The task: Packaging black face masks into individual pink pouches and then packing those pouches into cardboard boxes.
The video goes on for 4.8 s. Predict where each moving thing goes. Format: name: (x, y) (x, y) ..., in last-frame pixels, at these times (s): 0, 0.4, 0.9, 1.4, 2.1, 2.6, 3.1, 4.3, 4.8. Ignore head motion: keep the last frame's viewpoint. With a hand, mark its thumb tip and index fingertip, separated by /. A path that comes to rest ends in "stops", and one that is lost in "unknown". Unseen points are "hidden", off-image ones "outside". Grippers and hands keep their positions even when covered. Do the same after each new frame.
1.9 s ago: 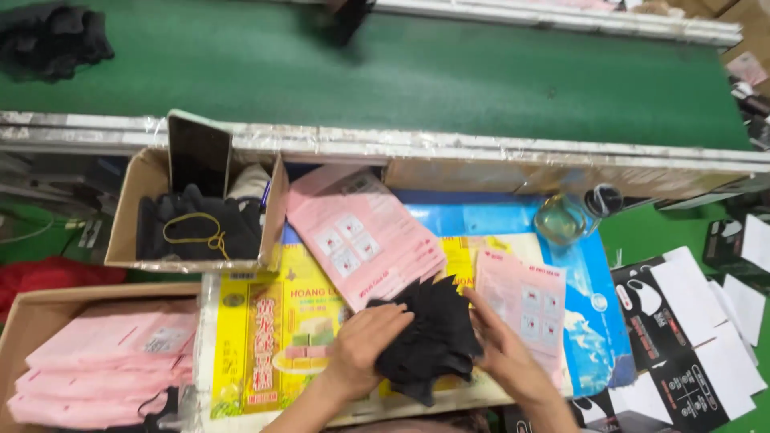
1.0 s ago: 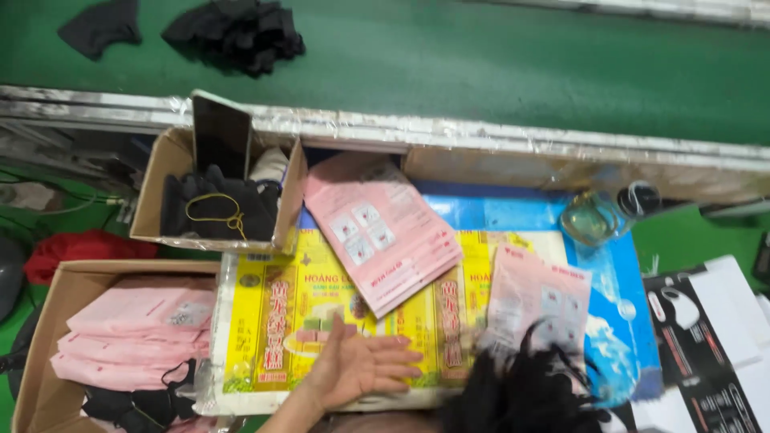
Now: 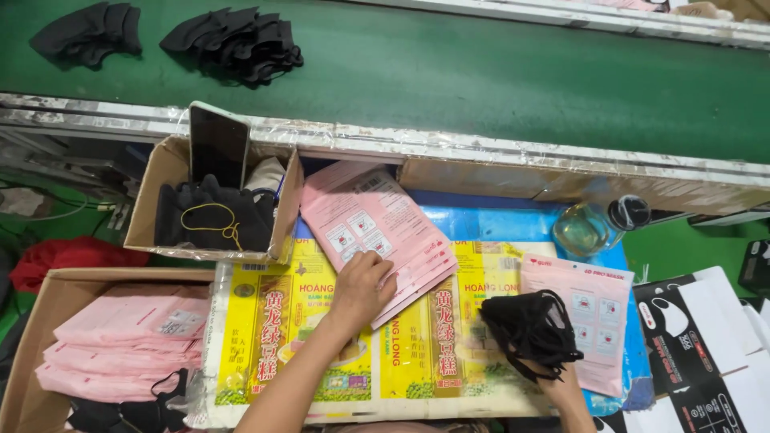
stack of black face masks: (529, 331) (476, 365) (459, 322) hidden hidden hidden hidden hidden hidden
stack of black face masks: (235, 46) (235, 46) (235, 46) (235, 46) (235, 46) (235, 46) (235, 46) (373, 64) (542, 241)
pink pouch: (373, 235) (371, 230) (403, 264) (415, 335) (452, 407) (450, 399) (436, 364) hidden (574, 314)
left hand: (392, 277)/(390, 265) (392, 275)/(390, 271) (415, 294)/(409, 298) (449, 385)/(447, 368) (455, 387)/(459, 373) (455, 391)/(448, 380) (419, 324)/(420, 316) (408, 123)/(383, 36) (506, 247)/(528, 236)
right hand: (519, 356)/(521, 343) (478, 358)/(483, 331) (444, 329)/(435, 316) (444, 377)/(445, 349) (472, 395)/(474, 378) (459, 394)/(459, 381) (489, 383)/(486, 369) unknown

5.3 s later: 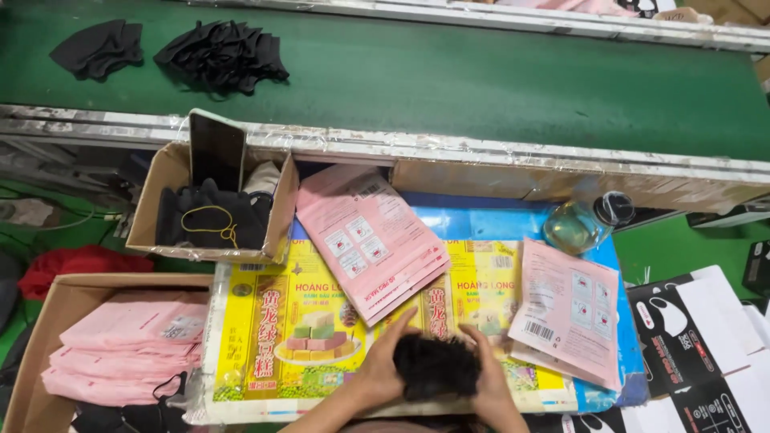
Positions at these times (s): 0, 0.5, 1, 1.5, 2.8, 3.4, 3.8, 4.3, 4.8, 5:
stack of black face masks: (436, 366) (441, 338) (438, 356) (450, 356) (490, 316) (495, 344) hidden hidden hidden hidden
pink pouch: (368, 241) (368, 241) (368, 241) (368, 241) (378, 239) (417, 278) (446, 351) (483, 382) (466, 385) (460, 386)
left hand: (428, 391)/(413, 306) (421, 390)/(432, 342) (415, 381)/(428, 355) (426, 397)/(439, 323) (399, 286)/(397, 284) (436, 338)/(432, 333) (446, 416)/(451, 391) (473, 381)/(466, 365) (475, 400)/(462, 391) (465, 406)/(457, 393)
right hand: (443, 380)/(461, 329) (453, 385)/(474, 339) (452, 388)/(454, 346) (461, 390)/(472, 351) (458, 334)/(463, 308) (448, 338)/(446, 318) (445, 391)/(444, 373) (485, 403)/(489, 372) (470, 406)/(469, 392) (465, 390)/(462, 377)

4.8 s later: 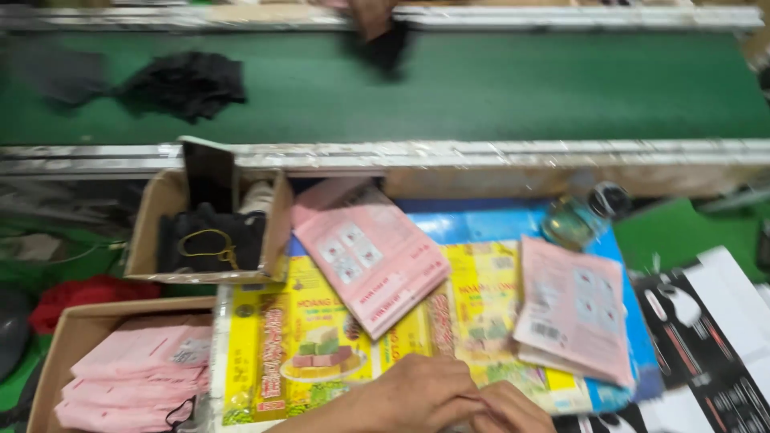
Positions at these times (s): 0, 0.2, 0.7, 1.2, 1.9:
pink pouch: (461, 396) (456, 397) (444, 401) (456, 387) (567, 317)
left hand: (475, 406)/(462, 397) (467, 412)/(459, 399) (449, 389)/(450, 377) (445, 368)/(441, 361) (583, 311)/(559, 287)
right hand: (475, 410)/(474, 396) (470, 394)/(466, 381) (484, 405)/(482, 385) (506, 408)/(504, 393) (579, 348)/(625, 334)

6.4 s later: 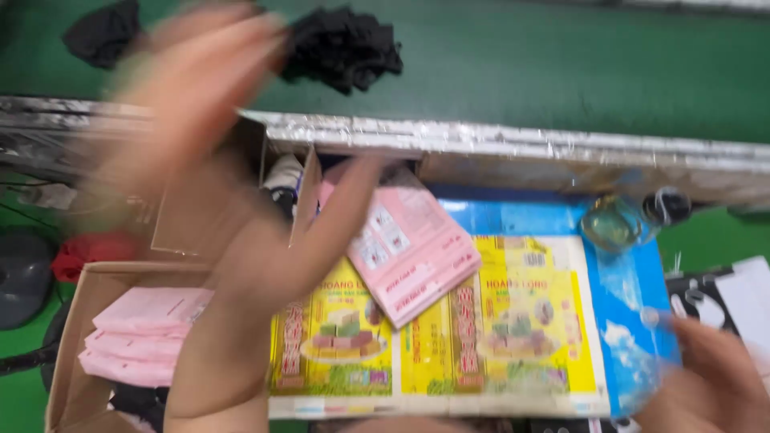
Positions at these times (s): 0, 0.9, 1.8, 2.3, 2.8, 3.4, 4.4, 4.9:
stack of black face masks: (340, 48) (490, 200) (477, 345) (477, 361) (457, 347) (462, 357) (481, 379) (478, 405)
left hand: (361, 163)/(262, 76) (474, 192)/(478, 179) (470, 396)/(459, 302) (454, 373)/(455, 321) (445, 347)/(437, 308) (443, 376)/(451, 352) (462, 373)/(478, 334) (463, 399)/(485, 360)
right hand: (632, 384)/(653, 355) (531, 276)/(535, 242) (486, 348)/(496, 319) (504, 366)/(539, 309) (480, 360)/(490, 340) (464, 374)/(484, 321) (482, 380)/(509, 332) (478, 382)/(487, 350)

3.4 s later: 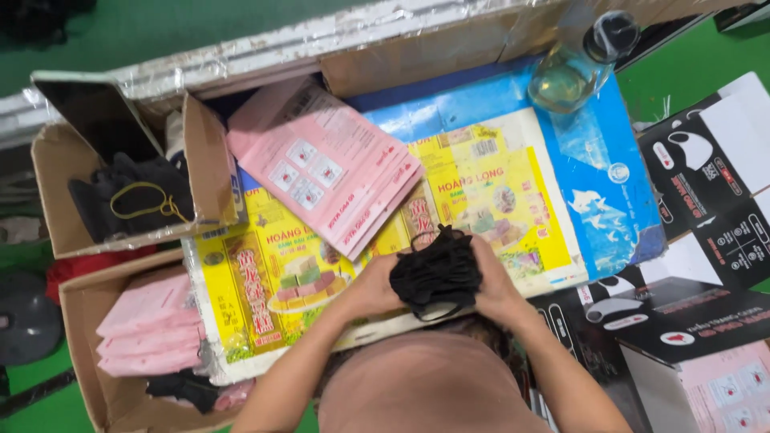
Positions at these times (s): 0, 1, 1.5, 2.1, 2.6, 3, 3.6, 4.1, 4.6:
stack of black face masks: (436, 273) (457, 289) (456, 314) (479, 209) (473, 204) (448, 240) (474, 282) hidden hidden
pink pouch: (321, 165) (321, 165) (321, 165) (310, 158) (306, 163) (303, 209) (403, 221) (449, 282) (452, 307)
left hand: (422, 296)/(427, 271) (440, 288)/(446, 246) (444, 312)/(456, 269) (348, 198)/(340, 178) (355, 201)/(351, 202) (368, 226)/(361, 212) (431, 292)/(423, 270) (447, 296)/(439, 239) (440, 304)/(433, 299)
right hand: (442, 288)/(451, 232) (462, 289)/(479, 235) (456, 292)/(457, 260) (469, 220)/(454, 210) (447, 229)/(444, 207) (446, 240)/(434, 227) (450, 278)/(448, 253) (488, 287)/(492, 285) (462, 296)/(466, 295)

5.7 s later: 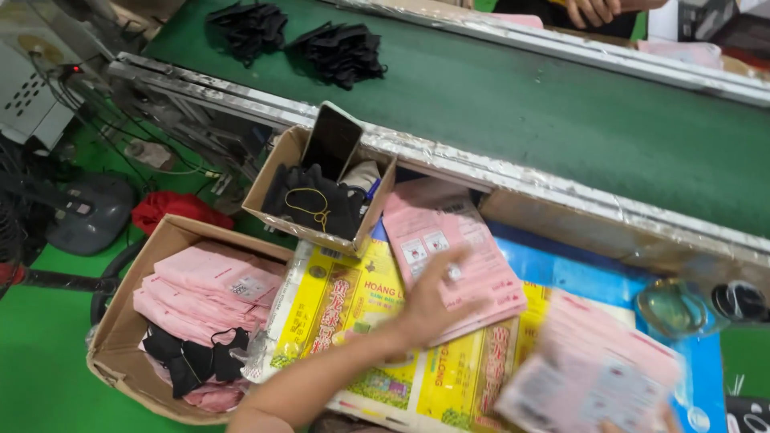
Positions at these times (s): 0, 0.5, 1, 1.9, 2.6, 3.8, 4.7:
stack of black face masks: (338, 53) (342, 59) (494, 116) (470, 380) (508, 383) (527, 370) outside
pink pouch: (590, 367) (612, 369) (644, 372) stops
pink pouch: (451, 255) (451, 255) (451, 255) (451, 255) (451, 255) (450, 259) (473, 337)
left hand: (485, 305)/(470, 254) (368, 103)/(337, 20) (482, 123)/(483, 117) (452, 400)/(466, 358) (457, 421)/(490, 372) (448, 292)/(450, 284) (494, 396)/(492, 377)

